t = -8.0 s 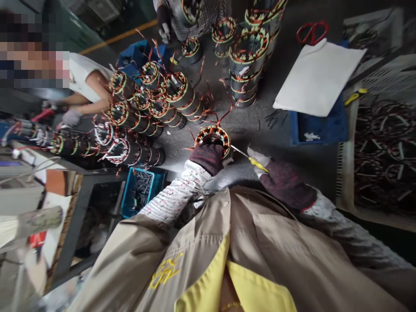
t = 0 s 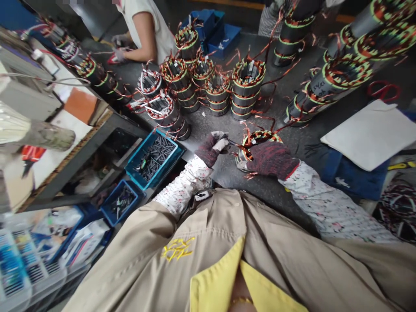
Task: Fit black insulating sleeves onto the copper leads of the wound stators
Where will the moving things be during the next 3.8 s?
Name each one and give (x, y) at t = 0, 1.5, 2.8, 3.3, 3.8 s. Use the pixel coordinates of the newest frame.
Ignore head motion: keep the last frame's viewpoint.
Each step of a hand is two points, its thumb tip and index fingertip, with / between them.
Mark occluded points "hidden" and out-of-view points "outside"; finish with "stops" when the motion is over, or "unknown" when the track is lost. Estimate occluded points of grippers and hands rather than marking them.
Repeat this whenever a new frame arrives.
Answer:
left hand: (230, 140)/(223, 137) (249, 154)/(254, 153) (198, 145)/(198, 140) (171, 148)/(168, 148) (233, 156)/(231, 155)

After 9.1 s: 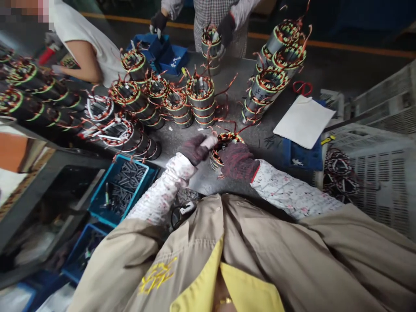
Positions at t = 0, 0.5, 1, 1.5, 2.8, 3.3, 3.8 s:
wound stator with copper leads: (228, 147) (233, 144) (239, 141) (244, 138) stops
wound stator with copper leads: hidden (225, 155) (226, 157) (223, 163) (222, 159) stops
left hand: (215, 148)/(214, 146) (206, 139)/(208, 135) (216, 148)/(212, 151) (218, 153)/(214, 155) (204, 144)/(205, 140) (225, 168)/(219, 150) (218, 166)/(220, 152)

